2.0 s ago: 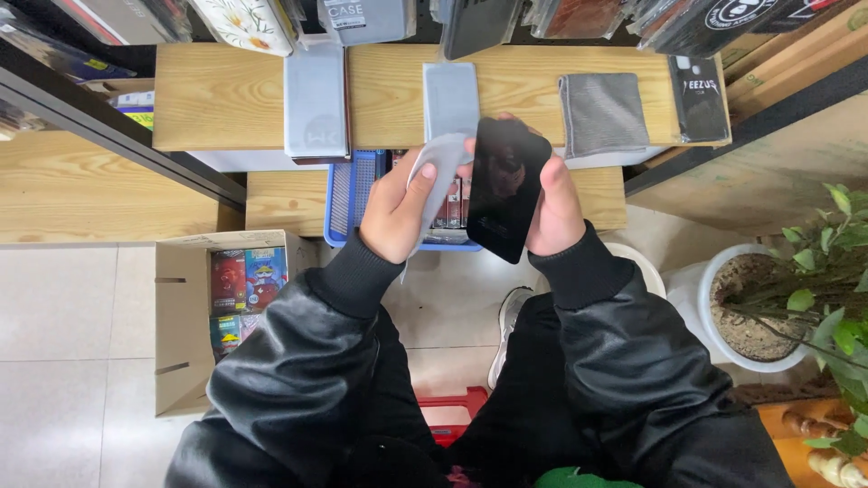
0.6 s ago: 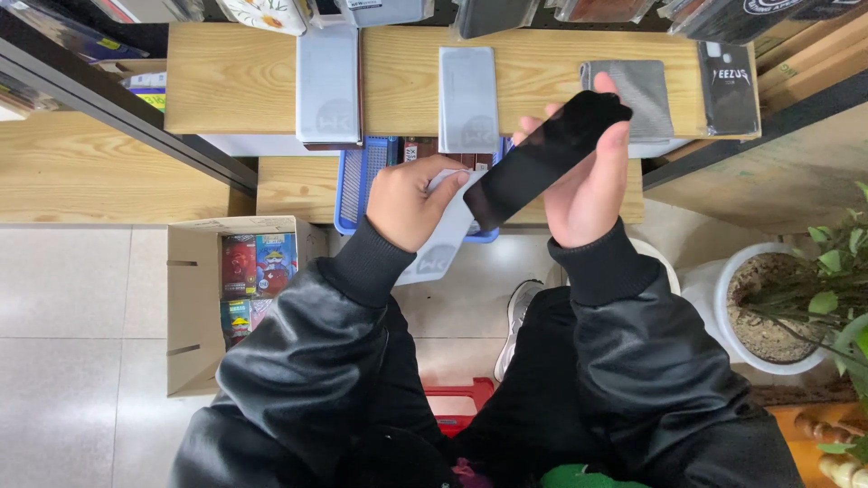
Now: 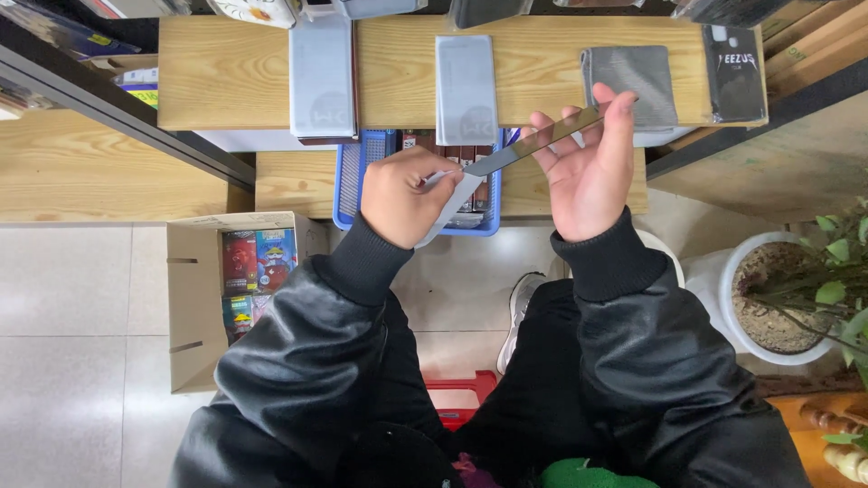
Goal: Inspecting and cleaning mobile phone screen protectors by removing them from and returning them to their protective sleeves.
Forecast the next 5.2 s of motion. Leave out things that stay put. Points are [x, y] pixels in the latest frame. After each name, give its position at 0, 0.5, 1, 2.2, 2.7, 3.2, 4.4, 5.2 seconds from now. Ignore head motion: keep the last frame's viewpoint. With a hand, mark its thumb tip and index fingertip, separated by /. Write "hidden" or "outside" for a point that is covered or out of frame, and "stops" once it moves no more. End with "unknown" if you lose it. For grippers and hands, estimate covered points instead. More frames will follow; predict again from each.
glossy black screen protector: [545, 138] [544, 139] [542, 138] [526, 146] [472, 160] hidden hidden hidden
white protective sleeve with round logo: [448, 206] [451, 192] [440, 185] [463, 180] [449, 216] [443, 215] [457, 211] [426, 180]
left hand: [452, 171]/[458, 178] [450, 173]/[458, 177] [459, 179]/[463, 177] [465, 179]/[480, 162] [451, 160]/[467, 158] [437, 146]/[455, 144] [470, 181]/[467, 171] [408, 125]/[413, 141]
right hand: [633, 99]/[595, 91] [627, 100]/[594, 92] [600, 98]/[592, 102] [549, 118]/[578, 105] [494, 151]/[505, 122] [471, 181]/[463, 148] [479, 176]/[480, 153] [428, 245]/[433, 258]

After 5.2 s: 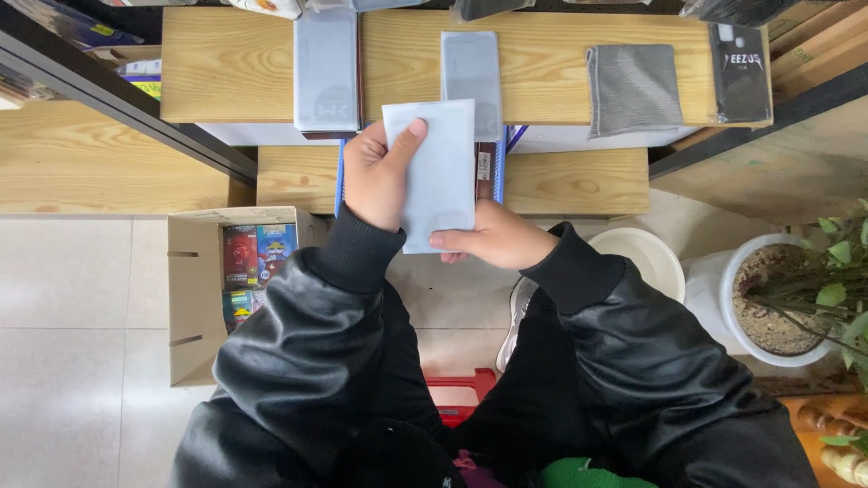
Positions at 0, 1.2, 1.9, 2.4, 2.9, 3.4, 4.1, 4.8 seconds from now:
white protective sleeve with round logo: [433, 176] [474, 209] [423, 179] [480, 193] [479, 202] [417, 143] [330, 71] [323, 71]
left hand: [415, 122]/[419, 138] [469, 155]/[470, 178] [341, 100]/[365, 127] [460, 159]/[456, 180] [480, 163]/[459, 190] [384, 102]/[393, 126] [307, 80]/[290, 48] [304, 87]/[298, 64]
right hand: [434, 242]/[438, 255] [524, 140]/[506, 174] [430, 246]/[426, 251] [460, 188]/[461, 192] [531, 137]/[519, 172] [446, 201]/[451, 225] [467, 205]/[476, 220] [520, 172]/[545, 176]

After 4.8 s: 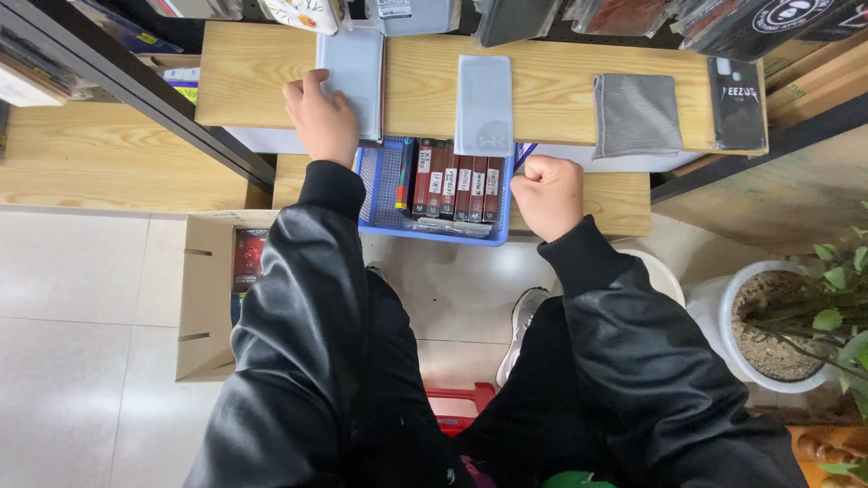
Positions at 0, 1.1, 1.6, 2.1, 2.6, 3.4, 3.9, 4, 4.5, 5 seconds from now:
white protective sleeve with round logo: [483, 106] [483, 106] [483, 106] [483, 106] [483, 106] [488, 106] [496, 107] [501, 107] [509, 106] [513, 109]
left hand: [331, 99]/[328, 79] [387, 108]/[343, 68] [432, 98]/[422, 135] [436, 152]/[430, 152] [449, 158]/[449, 162] [449, 141]/[439, 150] [447, 140]/[443, 112] [407, 118]/[403, 99] [386, 99]/[336, 71] [388, 100]/[339, 71]
right hand: [529, 186]/[552, 189] [513, 161]/[545, 185] [528, 159]/[537, 166] [619, 139]/[618, 120] [617, 140]/[607, 112] [506, 138]/[514, 154] [514, 136]/[518, 142] [520, 135]/[524, 143] [531, 134]/[535, 146] [533, 133]/[538, 145]

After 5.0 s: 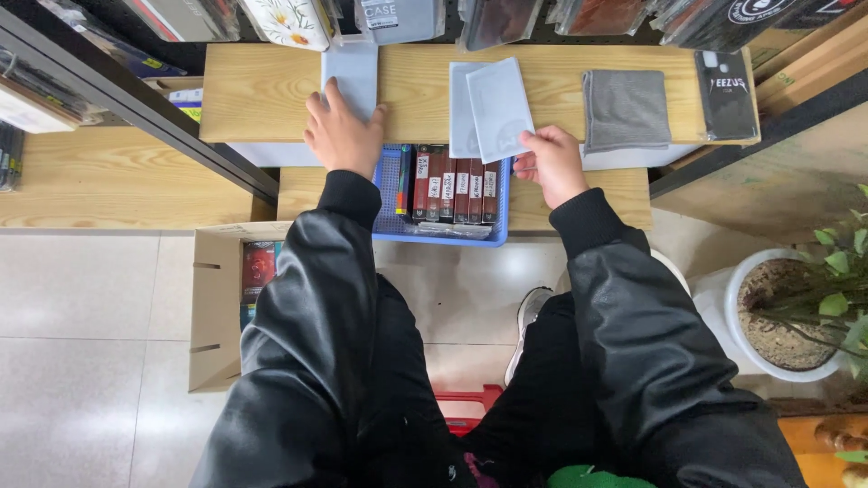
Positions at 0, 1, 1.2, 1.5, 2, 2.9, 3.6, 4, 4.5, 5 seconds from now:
white protective sleeve with round logo: [500, 110] [462, 194] [468, 198] [469, 191] [462, 187] [466, 205] [521, 259] [523, 274] [523, 272] [526, 291]
black screen protector with wing emblem: hidden hidden [473, 131] [474, 123] [468, 116] [467, 119] [537, 183] [549, 193] [546, 193] [598, 163]
left hand: [380, 109]/[332, 83] [404, 141]/[501, 129] [424, 149]/[514, 147] [422, 145]/[513, 156] [412, 135]/[504, 156] [432, 146]/[504, 160] [509, 222]/[556, 225] [527, 254]/[564, 239] [523, 250]/[565, 234] [522, 276]/[569, 272]
right hand: [522, 132]/[528, 143] [447, 252]/[463, 273] [447, 256]/[464, 276] [452, 244]/[458, 249] [451, 244]/[447, 248] [537, 163]/[503, 146] [589, 172]/[522, 156] [611, 145]/[546, 135] [609, 142]/[543, 136] [689, 97]/[622, 88]

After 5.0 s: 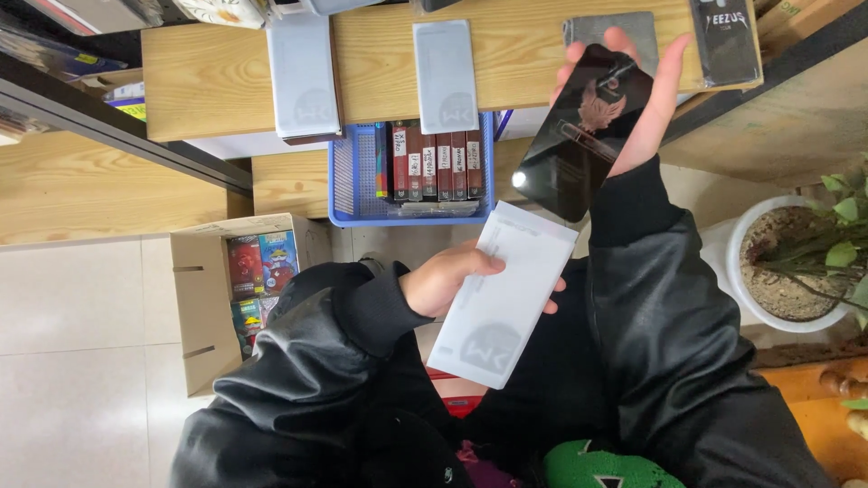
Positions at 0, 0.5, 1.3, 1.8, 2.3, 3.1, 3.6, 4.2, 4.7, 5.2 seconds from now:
white protective sleeve with round logo: [503, 294] [492, 283] [477, 272] [455, 242] [432, 224] [370, 187] [417, 218] [426, 222] [385, 204] [425, 225]
black screen protector with wing emblem: [582, 133] [541, 166] [486, 227] [460, 235] [435, 215] [376, 180] [422, 213] [427, 222] [384, 192] [427, 224]
left hand: [503, 269]/[556, 257] [475, 211]/[545, 230] [449, 184]/[528, 207] [413, 164]/[496, 181] [384, 152]/[453, 148] [306, 125]/[404, 125] [371, 145]/[442, 138] [389, 152]/[451, 156] [319, 133]/[413, 146] [382, 158]/[427, 140]
right hand: [683, 46]/[605, 41] [628, 65]/[555, 73] [546, 123]/[478, 128] [521, 154]/[474, 109] [467, 207]/[434, 144] [423, 326]/[369, 276] [443, 244]/[402, 190] [459, 221]/[434, 139] [411, 331]/[363, 280] [453, 225]/[413, 164]

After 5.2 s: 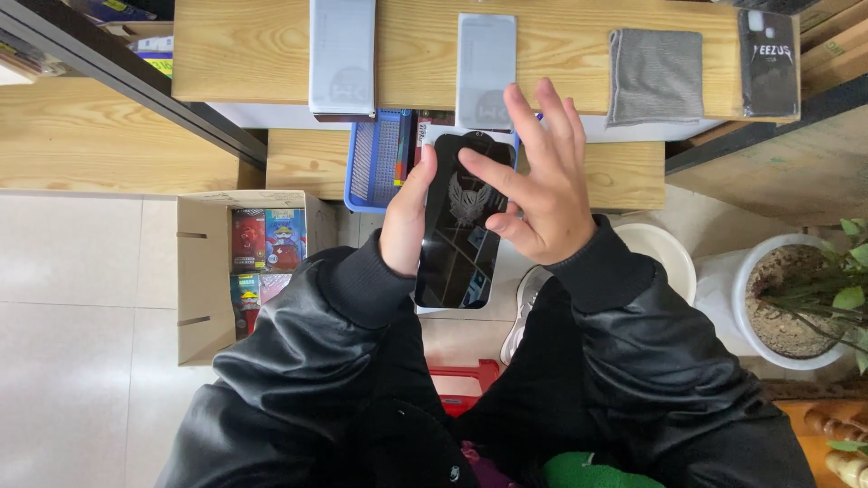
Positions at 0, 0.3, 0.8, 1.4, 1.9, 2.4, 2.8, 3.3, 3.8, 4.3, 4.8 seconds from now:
white protective sleeve with round logo: [461, 221] [461, 221] [430, 196] [448, 210] [460, 229] [457, 226] [455, 220] [456, 216] [432, 189] [400, 169] [398, 171]
black screen protector with wing emblem: [464, 221] [464, 221] [432, 184] [450, 207] [465, 230] [464, 225] [462, 214] [460, 210] [432, 185] [392, 158] [394, 156]
left hand: [429, 147]/[474, 135] [434, 146]/[503, 165] [379, 118]/[466, 129] [410, 129]/[484, 132] [447, 175]/[467, 151] [437, 153]/[498, 148] [420, 151]/[499, 150] [415, 138]/[491, 150] [374, 121]/[469, 124] [325, 110]/[396, 83] [316, 111]/[348, 78]
right hand: [499, 225]/[461, 157] [508, 210]/[488, 127] [433, 317]/[392, 264] [444, 290]/[404, 236] [480, 246]/[446, 169] [496, 208]/[484, 132] [503, 193]/[497, 116] [506, 196]/[501, 114] [495, 236]/[468, 153] [497, 269]/[453, 197] [472, 307]/[426, 242]

